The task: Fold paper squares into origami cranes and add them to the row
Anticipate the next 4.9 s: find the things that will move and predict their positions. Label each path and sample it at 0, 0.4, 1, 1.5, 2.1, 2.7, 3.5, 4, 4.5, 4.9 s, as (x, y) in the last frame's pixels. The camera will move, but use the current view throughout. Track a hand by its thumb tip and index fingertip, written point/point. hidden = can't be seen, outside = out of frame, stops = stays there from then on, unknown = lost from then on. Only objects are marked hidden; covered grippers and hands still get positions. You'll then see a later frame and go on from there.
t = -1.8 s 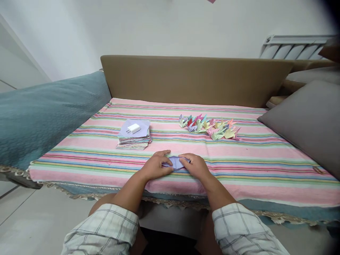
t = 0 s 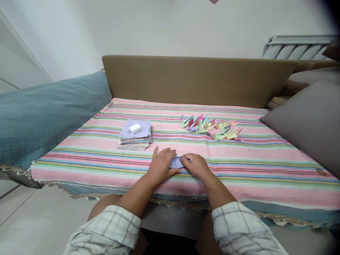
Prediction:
lavender folded origami paper: (177, 163) (182, 163) (184, 163) stops
left hand: (180, 171)/(178, 156) (182, 167)/(183, 160) (181, 165)/(182, 162) (180, 165)/(181, 163) (180, 168)/(181, 161) (182, 183)/(184, 166) stops
right hand: (181, 158)/(180, 161) (185, 161)/(183, 159) (187, 164)/(183, 159) (187, 163)/(183, 162) (186, 163)/(183, 162) (190, 163)/(187, 160) (192, 162)/(187, 162) (194, 164)/(185, 160) (196, 168)/(189, 165) (193, 162)/(190, 161)

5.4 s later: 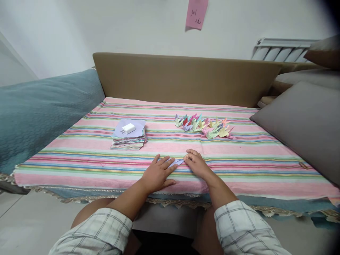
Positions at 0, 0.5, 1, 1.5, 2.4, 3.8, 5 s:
lavender folded origami paper: (178, 162) (177, 162) (178, 163) (176, 163) (167, 163) (163, 165) (165, 165)
right hand: (184, 158)/(183, 161) (181, 162)/(182, 163) (184, 158)/(182, 161) (180, 158)/(183, 163) (173, 164)/(169, 157) (173, 165)/(167, 161) (173, 165)/(167, 161)

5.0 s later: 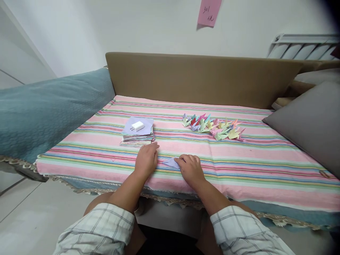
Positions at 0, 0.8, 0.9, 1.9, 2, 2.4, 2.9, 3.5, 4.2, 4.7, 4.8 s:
lavender folded origami paper: (171, 163) (170, 164) (170, 164) (180, 162) stops
left hand: (158, 154)/(162, 149) (161, 180)/(162, 165) (161, 172)/(160, 163) (174, 188)/(179, 167) stops
right hand: (180, 163)/(174, 160) (180, 164)/(175, 160) (180, 164)/(174, 160) (191, 163)/(188, 157) (191, 163)/(189, 157) (186, 157)/(187, 162) (187, 157)/(188, 162) (182, 155)/(183, 162) (182, 155)/(184, 161) (187, 156)/(188, 161) (187, 156)/(188, 161)

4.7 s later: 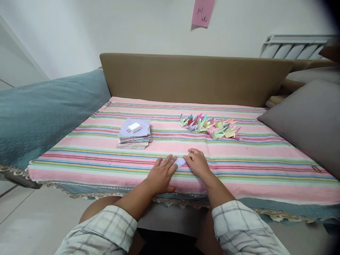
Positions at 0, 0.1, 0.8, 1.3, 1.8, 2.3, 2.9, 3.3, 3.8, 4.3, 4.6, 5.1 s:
lavender folded origami paper: (180, 162) (180, 162) (181, 162) (181, 162) (176, 162) (172, 164) (176, 163) (178, 163) (178, 163) (178, 162) stops
left hand: (174, 189)/(178, 166) (174, 189)/(180, 165) (173, 187)/(180, 164) (173, 188)/(181, 164) (173, 188)/(181, 163) (162, 189)/(168, 164) (174, 188)/(178, 168) stops
right hand: (185, 156)/(186, 161) (185, 156)/(187, 162) (173, 177)/(173, 160) (185, 169)/(186, 156) (176, 172)/(177, 159) (175, 172)/(177, 160) (178, 175)/(177, 162) (182, 177)/(184, 163) (168, 175)/(168, 157) (168, 173)/(172, 154) (176, 173)/(182, 154) (174, 182)/(175, 163)

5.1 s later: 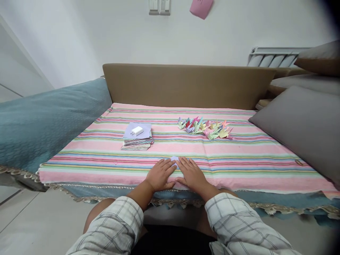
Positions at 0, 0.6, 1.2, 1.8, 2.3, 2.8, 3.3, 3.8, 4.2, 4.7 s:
lavender folded origami paper: (175, 161) (174, 162) (178, 162) (183, 161) (178, 162) (174, 163) (169, 163) (169, 163) (174, 161) (176, 161)
left hand: (175, 183)/(177, 166) (171, 183)/(171, 166) (186, 178)/(183, 158) (186, 182)/(181, 160) (182, 180)/(181, 159) (179, 178)/(173, 156) (171, 181)/(166, 159) (170, 183)/(167, 165) (171, 183)/(171, 164) (172, 184)/(175, 165)
right hand: (175, 179)/(176, 162) (179, 177)/(179, 164) (180, 176)/(178, 163) (184, 168)/(188, 155) (173, 173)/(176, 154) (172, 174)/(174, 158) (171, 177)/(171, 160) (172, 178)/(171, 161) (171, 179)/(170, 163) (179, 179)/(178, 163)

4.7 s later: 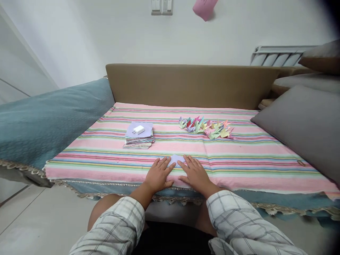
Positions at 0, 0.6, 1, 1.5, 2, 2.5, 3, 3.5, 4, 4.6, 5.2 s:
left hand: (172, 182)/(176, 164) (173, 182)/(176, 164) (172, 182)/(175, 164) (172, 182)/(172, 163) (174, 166)/(175, 160) (173, 162)/(173, 163) stops
right hand: (179, 178)/(179, 162) (189, 169)/(194, 158) (169, 176)/(170, 157) (177, 171)/(178, 156) (180, 168)/(179, 155) (179, 164)/(178, 161) (178, 164)/(178, 163) (177, 161)/(179, 163) (177, 161)/(180, 163) (178, 161)/(179, 160) (181, 161)/(178, 160)

